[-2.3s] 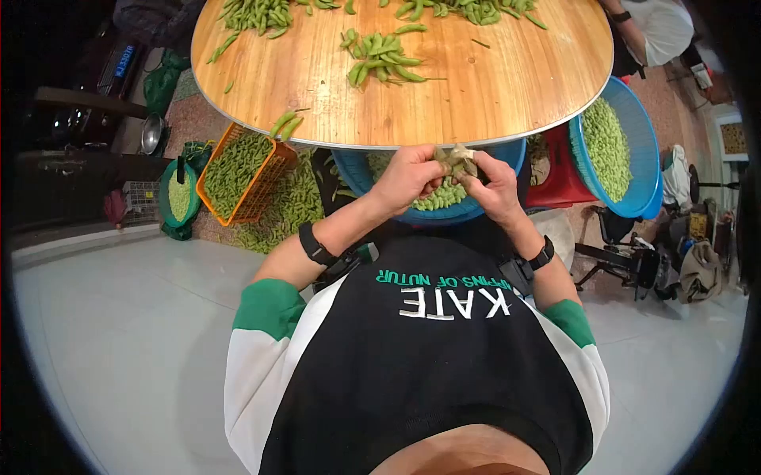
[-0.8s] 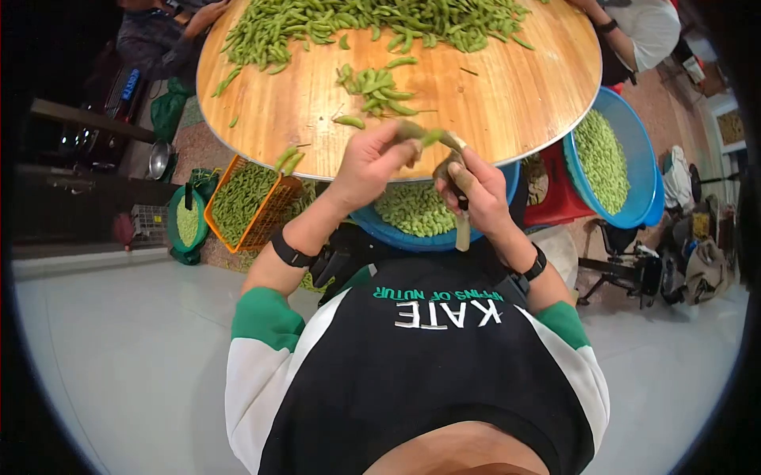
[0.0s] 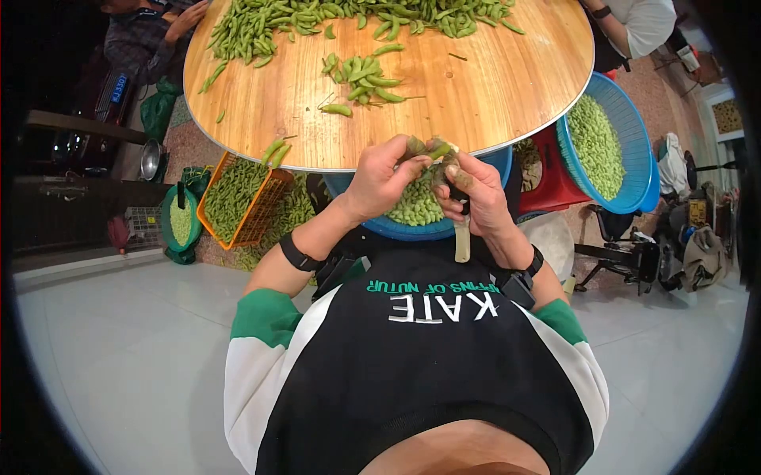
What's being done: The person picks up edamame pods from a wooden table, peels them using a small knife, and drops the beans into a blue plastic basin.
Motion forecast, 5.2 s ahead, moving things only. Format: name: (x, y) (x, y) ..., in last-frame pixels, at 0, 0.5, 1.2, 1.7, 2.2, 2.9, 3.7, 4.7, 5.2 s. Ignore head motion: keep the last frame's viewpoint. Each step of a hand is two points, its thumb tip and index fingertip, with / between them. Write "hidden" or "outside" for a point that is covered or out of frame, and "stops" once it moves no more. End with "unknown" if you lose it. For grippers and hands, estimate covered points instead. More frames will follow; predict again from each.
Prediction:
small knife with cream handle: (461, 226) (472, 232) (470, 182) (450, 193) (458, 195) (466, 226) (469, 228) (450, 189) (488, 182)
green edamame pod: (439, 152) (443, 160) (445, 164) (406, 192) hidden hidden hidden hidden hidden
green edamame pod: (337, 109) (337, 109) (337, 109) (337, 109) (331, 108) (444, 149) (441, 156) (430, 182) hidden
left hand: (424, 160)/(419, 160) (436, 175)/(428, 165) (434, 175)/(430, 170) (388, 203)/(388, 197) (322, 113)/(331, 97) (425, 159)/(423, 163) (429, 170)/(428, 159) (417, 196)/(414, 193) (338, 124)/(339, 115)
right hand: (453, 168)/(431, 150) (461, 167)/(443, 160) (449, 172)/(455, 156) (445, 191)/(445, 178) (440, 195)/(435, 174) (459, 171)/(435, 146) (459, 166)/(436, 154) (440, 185)/(441, 168) (419, 157)/(421, 148)

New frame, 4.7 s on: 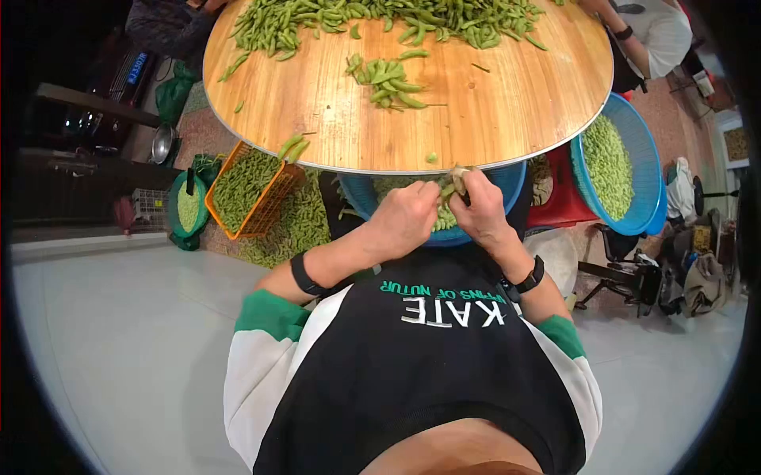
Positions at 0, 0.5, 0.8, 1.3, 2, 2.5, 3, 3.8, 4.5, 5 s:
small knife with cream handle: (465, 198) (502, 194) (513, 209) (476, 209) (476, 223) (480, 228) (478, 229) (478, 204) (482, 219) (481, 225)
green edamame pod: hidden hidden hidden hidden (453, 144) (459, 148) (462, 155) (383, 213) hidden hidden
green edamame pod: hidden hidden hidden hidden (414, 92) (414, 92) (414, 92) (414, 92) (459, 122) (470, 146)
left hand: (433, 203)/(430, 200) (360, 125)/(362, 116) (382, 78)/(381, 71) (392, 89)/(390, 84) (439, 150)/(439, 157) (443, 154)/(445, 159) (450, 165)/(445, 169) (363, 214)/(367, 203) (442, 128)/(440, 126) (456, 155)/(459, 154)
right hand: (455, 193)/(457, 177) (437, 165)/(439, 156) (451, 192)/(449, 173) (468, 155)/(457, 133) (472, 163)/(454, 146) (476, 164)/(456, 148) (474, 169)/(461, 160) (467, 195)/(468, 183) (481, 161)/(466, 141) (482, 166)/(463, 151)

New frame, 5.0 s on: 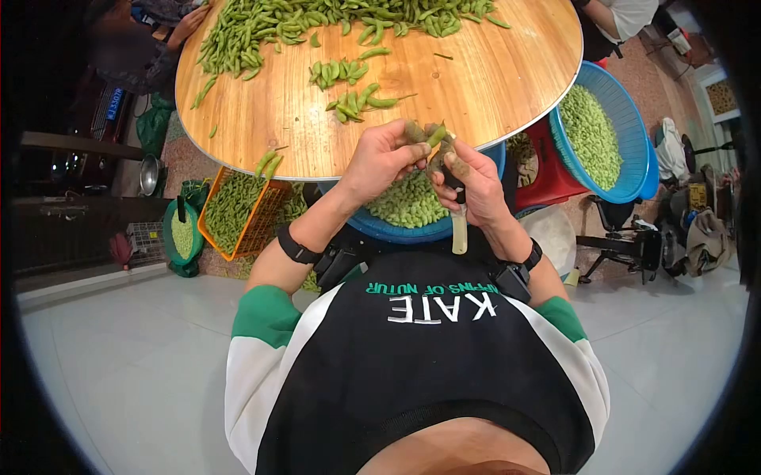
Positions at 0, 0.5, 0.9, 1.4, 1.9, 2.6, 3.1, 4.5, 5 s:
small knife with cream handle: (459, 215) (464, 218) (467, 227) (465, 232) (467, 237) (459, 182) hidden (450, 223) (458, 227)
green edamame pod: (436, 137) (439, 148) (438, 155) (445, 154) (439, 155) (438, 174) (430, 189) hidden hidden
green edamame pod: (382, 102) (382, 102) (382, 102) (382, 102) (382, 102) (382, 102) (382, 102) (420, 145) (431, 152)
left hand: (424, 148)/(427, 146) (421, 153)/(426, 151) (427, 165)/(424, 156) (432, 160)/(430, 155) (429, 171)/(430, 160) (428, 181)/(433, 174) (421, 193)/(424, 181) (404, 148)/(407, 144) (414, 161)/(418, 167)
right hand: (451, 155)/(430, 142) (456, 159)/(435, 151) (460, 159)/(438, 149) (462, 162)/(437, 144) (461, 169)/(436, 151) (446, 174)/(446, 151) (443, 190)/(444, 178) (437, 164)/(415, 144) (447, 169)/(424, 147)

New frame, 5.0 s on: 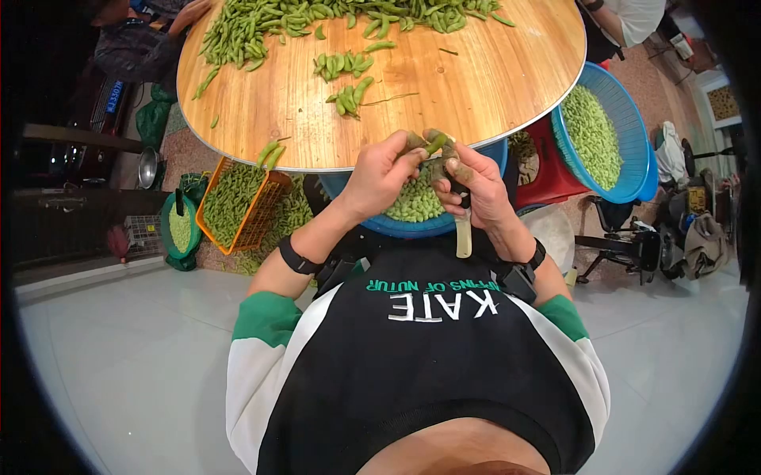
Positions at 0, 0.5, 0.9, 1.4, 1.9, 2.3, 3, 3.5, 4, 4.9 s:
small knife with cream handle: (463, 220) (469, 225) (468, 226) (467, 201) (444, 188) (442, 191) (465, 204) (470, 214) (476, 219) (471, 209)
green edamame pod: (436, 144) (441, 150) (441, 145) (444, 143) (425, 180) hidden hidden hidden hidden hidden
green edamame pod: (361, 88) (361, 88) (361, 88) (361, 88) (361, 88) (361, 88) (433, 116) (443, 136) (448, 145) (449, 148)
left hand: (419, 153)/(423, 159) (421, 155)/(436, 159) (428, 159)/(423, 157) (429, 158)/(424, 157) (416, 188)/(411, 187) (330, 195)/(331, 186) (418, 125)/(424, 127) (426, 142)/(440, 137) (434, 161)/(446, 146) (439, 166)/(430, 171)
right hand: (453, 161)/(429, 139) (461, 160)/(435, 150) (464, 157)/(434, 137) (442, 160)/(446, 138) (436, 183)/(435, 170) (432, 191)/(429, 177) (454, 148)/(436, 124) (461, 156)/(437, 134) (468, 156)/(451, 146) (452, 159)/(452, 140)

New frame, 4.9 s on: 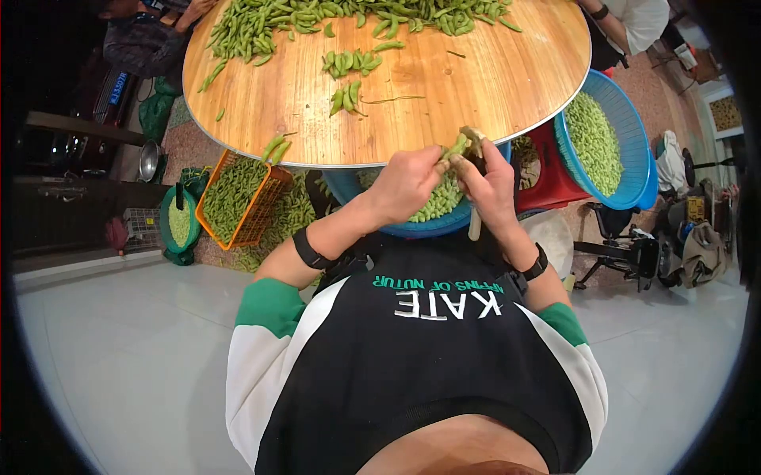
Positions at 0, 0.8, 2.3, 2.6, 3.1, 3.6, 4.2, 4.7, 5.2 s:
small knife with cream handle: (476, 209) (496, 206) (460, 215) (466, 213) (473, 220) (468, 220) (467, 175) (450, 182) (466, 176)
green edamame pod: (455, 148) (429, 188) hidden hidden hidden hidden hidden hidden hidden
green edamame pod: (353, 93) (353, 93) (436, 141) (439, 143) (448, 146) (444, 141) (451, 160) (383, 192) hidden
green edamame pod: hidden hidden (353, 101) (353, 101) (353, 101) (353, 101) (353, 101) (353, 101) (372, 109)
left hand: (445, 165)/(436, 170) (423, 186)/(432, 190) (424, 151)/(429, 151) (427, 152)/(430, 154) (435, 154)/(441, 153) (433, 155)/(430, 153) (437, 173)/(434, 169) (363, 195)/(366, 190) (346, 104)/(354, 99)
right hand: (458, 159)/(459, 141) (440, 190)/(442, 179) (450, 162)/(429, 145) (454, 162)/(432, 148) (467, 158)/(443, 145) (464, 157)/(444, 146) (450, 162)/(458, 143) (439, 179)/(440, 166) (442, 171)/(444, 156)

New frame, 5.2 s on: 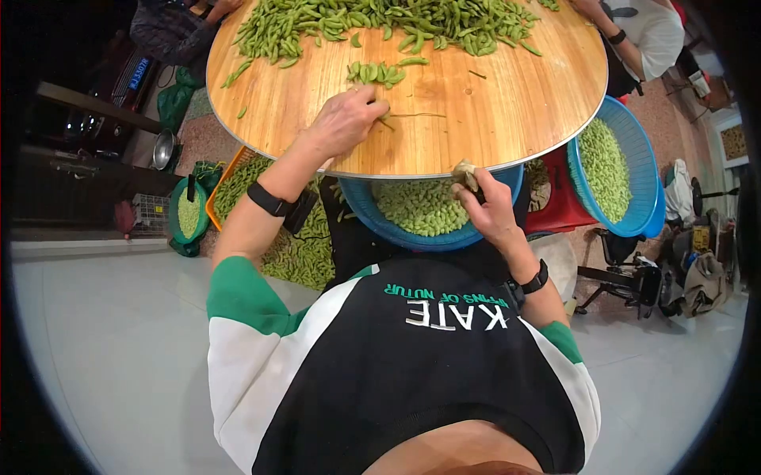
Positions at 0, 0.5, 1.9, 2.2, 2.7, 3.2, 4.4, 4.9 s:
small knife with cream handle: (479, 195) (463, 226) (480, 236) (477, 241) (474, 232) (475, 202) (472, 206) (457, 202)
green edamame pod: (394, 123) (416, 135) (458, 165) (452, 170) (452, 174) (455, 197) hidden hidden
left hand: (369, 115)/(377, 111) (418, 144)/(417, 129) (442, 169)/(442, 170) (439, 177)/(435, 167) (443, 179)/(449, 187) (442, 208)/(444, 209) (390, 179)/(392, 171) (420, 204)/(424, 200)
right hand: (457, 189)/(460, 174) (450, 173)/(430, 164) (471, 178)/(452, 160) (467, 181)/(446, 161) (459, 182)/(452, 170) (462, 195)/(467, 181) (461, 203)/(469, 196) (441, 203)/(447, 194)

